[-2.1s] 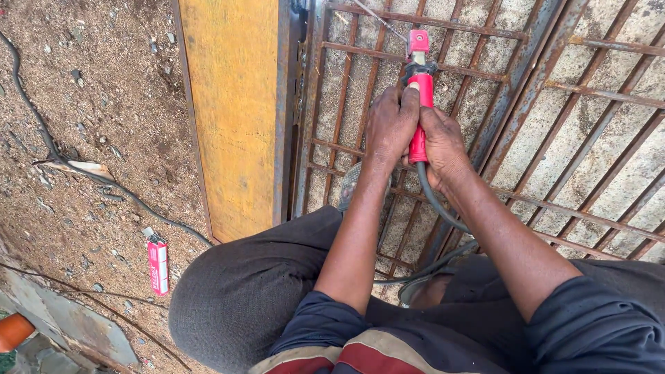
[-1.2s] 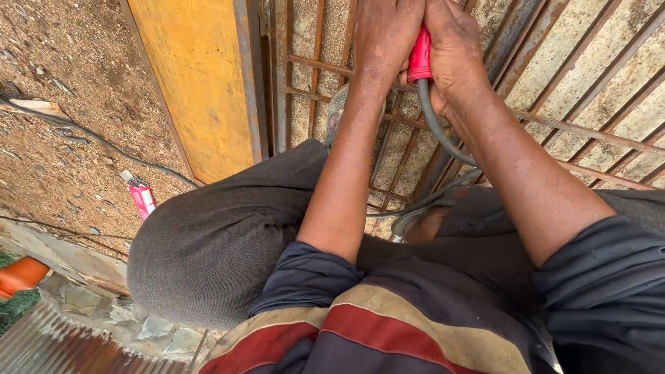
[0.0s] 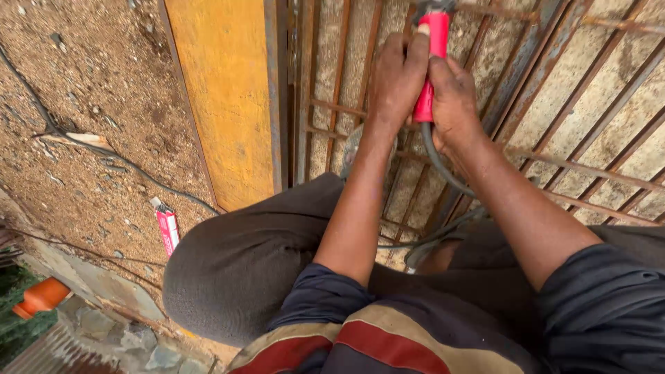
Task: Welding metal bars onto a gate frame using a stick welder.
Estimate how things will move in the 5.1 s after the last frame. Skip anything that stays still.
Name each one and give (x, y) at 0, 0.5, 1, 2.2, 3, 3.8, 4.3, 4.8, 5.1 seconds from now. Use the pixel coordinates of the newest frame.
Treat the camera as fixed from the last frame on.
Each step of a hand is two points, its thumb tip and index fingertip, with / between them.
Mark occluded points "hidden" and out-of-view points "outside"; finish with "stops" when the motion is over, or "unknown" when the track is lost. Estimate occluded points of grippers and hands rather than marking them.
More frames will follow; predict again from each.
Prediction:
red welding electrode holder with rod and cable: (435, 33) (425, 97) (425, 39) (423, 34) (420, 41) (455, 81) (449, 82) (410, 61) (399, 69)
left hand: (419, 34)/(413, 54) (419, 36)/(419, 61) (411, 38)/(406, 58) (410, 35)/(407, 56) (408, 42)/(399, 61) (433, 72)/(438, 76) (428, 66)/(437, 78) (418, 54)/(426, 64) (413, 57)/(422, 51)

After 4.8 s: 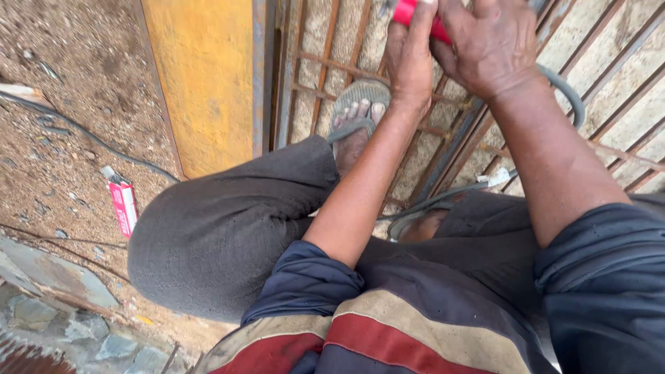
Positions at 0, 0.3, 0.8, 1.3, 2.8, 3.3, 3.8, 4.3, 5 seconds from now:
red welding electrode holder with rod and cable: (414, 14) (404, 18) (463, 39) (370, 96) (384, 17) (392, 16) (371, 95) (388, 11) (370, 100)
left hand: (424, 5)/(428, 20) (421, 4)/(427, 3) outside/(443, 9) (399, 19)/(386, 34) (391, 19)/(363, 34) (394, 25)/(371, 38) (394, 20)/(380, 31) (391, 9)/(367, 33) (390, 20)/(379, 36)

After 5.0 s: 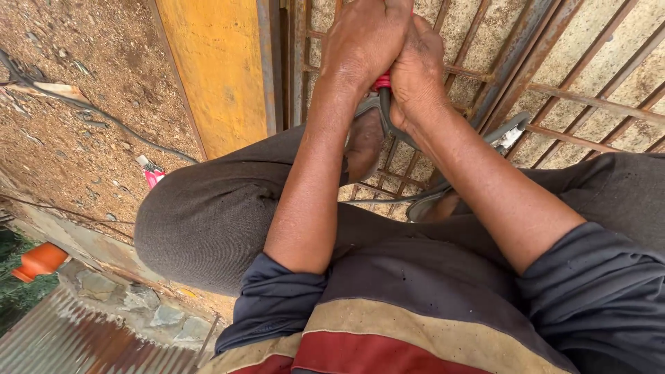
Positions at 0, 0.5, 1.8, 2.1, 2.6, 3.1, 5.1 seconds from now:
red welding electrode holder with rod and cable: (382, 81) outside outside outside outside outside outside
left hand: outside/(391, 9) outside/(377, 6) outside/(377, 5) outside/(389, 14) outside/(382, 2) outside/(371, 11) (430, 240)/(404, 230)
right hand: (393, 12)/(380, 17) (389, 7)/(380, 12) (386, 8)/(377, 17) (398, 15)/(386, 19) (389, 8)/(378, 16) (385, 7)/(377, 17) outside

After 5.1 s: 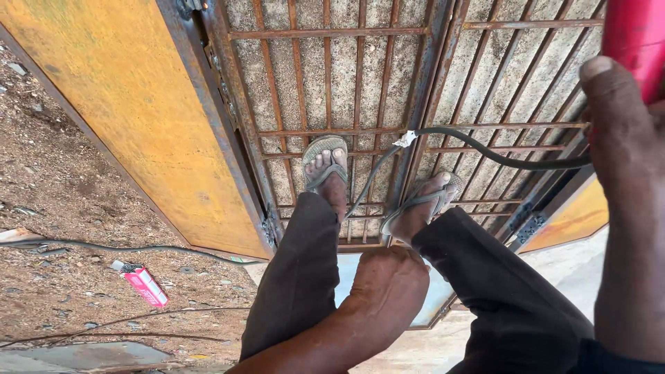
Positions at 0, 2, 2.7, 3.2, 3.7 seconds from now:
red welding electrode holder with rod and cable: (634, 44) (627, 12) outside outside outside
left hand: (421, 278)/(402, 276) outside outside outside outside
right hand: (585, 69)/(599, 64) (578, 160)/(562, 112) outside outside outside

